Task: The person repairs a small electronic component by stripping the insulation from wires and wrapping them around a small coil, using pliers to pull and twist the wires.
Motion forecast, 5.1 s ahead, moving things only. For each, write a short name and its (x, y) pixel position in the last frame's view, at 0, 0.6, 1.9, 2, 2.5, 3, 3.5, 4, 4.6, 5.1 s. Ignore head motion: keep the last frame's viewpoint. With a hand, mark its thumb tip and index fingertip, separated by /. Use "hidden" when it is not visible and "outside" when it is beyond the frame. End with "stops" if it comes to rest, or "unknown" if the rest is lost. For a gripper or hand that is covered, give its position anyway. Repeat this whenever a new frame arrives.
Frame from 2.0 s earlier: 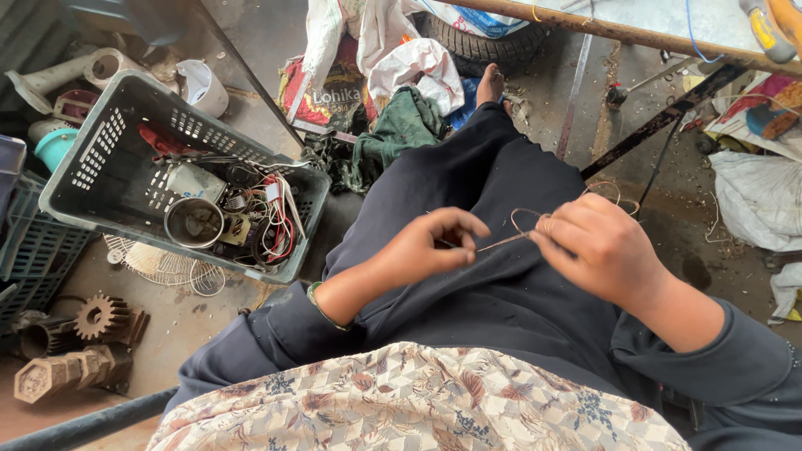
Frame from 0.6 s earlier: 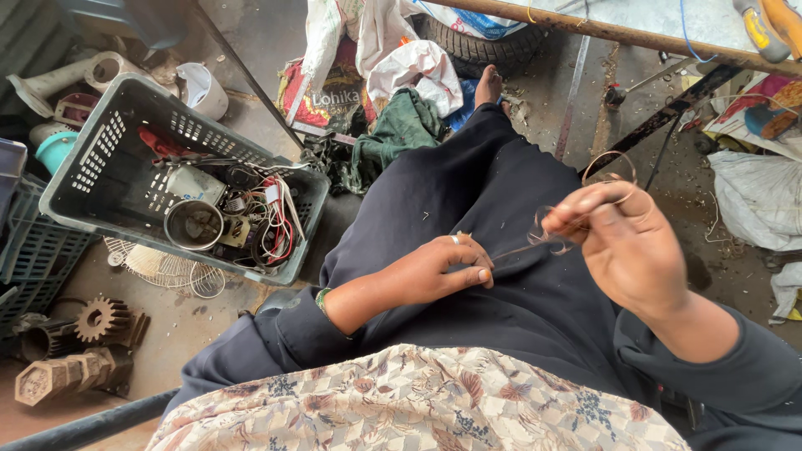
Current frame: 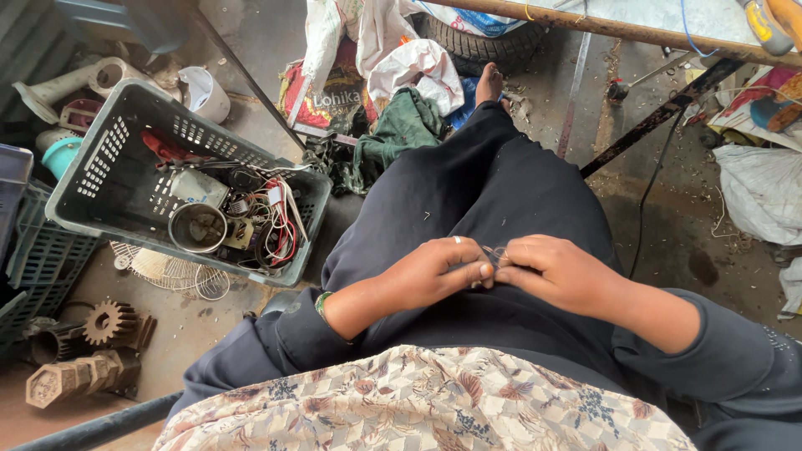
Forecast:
thin copper wire: (499, 256) (571, 219) (605, 237) (578, 241) (517, 256) (504, 249) (551, 260) (529, 270) (520, 272) (571, 236)
small coil bobbin: (482, 266) (467, 263) hidden hidden (455, 262) hidden hidden hidden hidden hidden
left hand: (488, 273)/(487, 282) (474, 277)/(481, 273) (481, 276)/(480, 274) (482, 274)/(480, 273) (484, 268)/(488, 265) (476, 248)/(481, 254) (489, 266)/(491, 273) (485, 265)/(489, 265) (499, 310)/(512, 291) (493, 285)/(503, 285)
right hand: (503, 276)/(502, 273) (642, 190)/(620, 228) (680, 179)/(655, 214) (628, 200)/(612, 215) (536, 263)/(527, 272) (515, 265)/(505, 277) (603, 208)/(589, 247) (533, 256)/(522, 264) (529, 259)/(517, 271) (622, 171)/(607, 205)

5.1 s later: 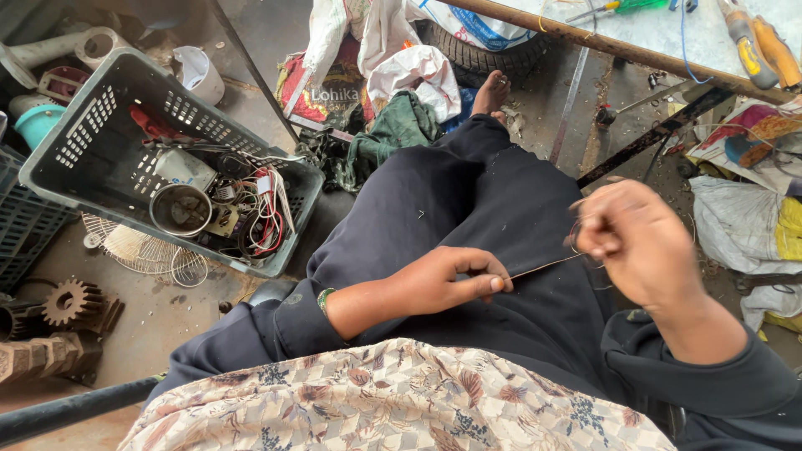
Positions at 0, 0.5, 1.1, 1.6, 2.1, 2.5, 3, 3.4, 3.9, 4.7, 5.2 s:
thin copper wire: (579, 244) (564, 278) (602, 214) (551, 286) (584, 259) (531, 264) (581, 253) (516, 270) (541, 269) (547, 288) (548, 263)
small coil bobbin: hidden (486, 301) (471, 283) (459, 268) (469, 266) (466, 265) (462, 263) (458, 263) hidden hidden hidden
left hand: (499, 286)/(507, 288) (466, 278)/(484, 275) (496, 282)/(504, 288) (492, 274)/(495, 272) (492, 277)/(489, 274) (494, 279)/(489, 273) (491, 280)/(487, 275) (493, 272)/(488, 270) (496, 280)/(490, 284) (497, 320)/(513, 303) (492, 286)/(489, 289)
right hand: (634, 185)/(617, 216) (541, 291)/(563, 295) (663, 194)/(635, 218) (505, 285)/(503, 282) (618, 214)/(607, 247) (510, 277)/(517, 261) (625, 218)/(608, 238) (520, 285)/(522, 281) (556, 257)/(552, 257) (537, 278)/(540, 287) (547, 254)/(553, 252)

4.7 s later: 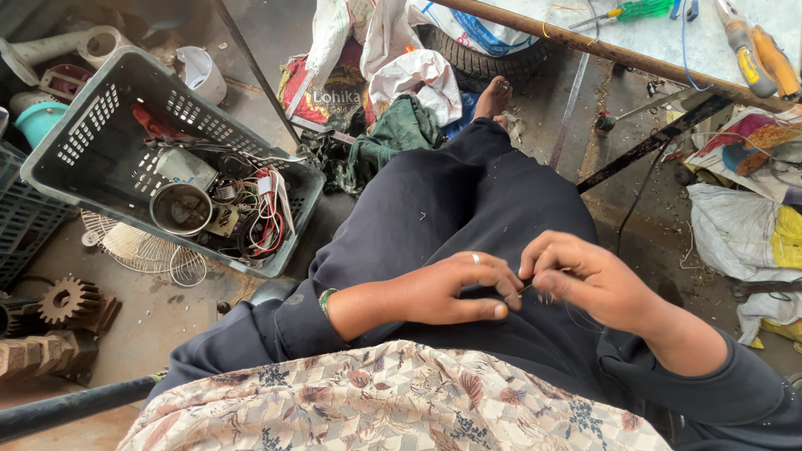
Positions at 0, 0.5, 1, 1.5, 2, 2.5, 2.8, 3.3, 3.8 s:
thin copper wire: (551, 288) (552, 263) (561, 255) (581, 253) (533, 272) (550, 261) (576, 247) (595, 265) (524, 253)
small coil bobbin: hidden hidden (480, 265) (500, 294) (468, 260) (473, 266) (471, 263) (467, 258) (477, 257)
left hand: (501, 319)/(517, 302) (497, 285)/(493, 289) (499, 279)/(490, 279) (497, 280)/(493, 284) (495, 268)/(490, 272) (489, 296)/(495, 279) (499, 280)/(484, 282) (466, 270)/(487, 266) (479, 273)/(505, 254)
right hand: (542, 277)/(545, 286) (551, 254)/(557, 252) (586, 248)/(570, 267) (632, 214)/(612, 242) (534, 275)/(530, 276) (572, 256)/(559, 267) (614, 230)/(598, 246) (648, 229)/(628, 255) (520, 275)/(530, 263)

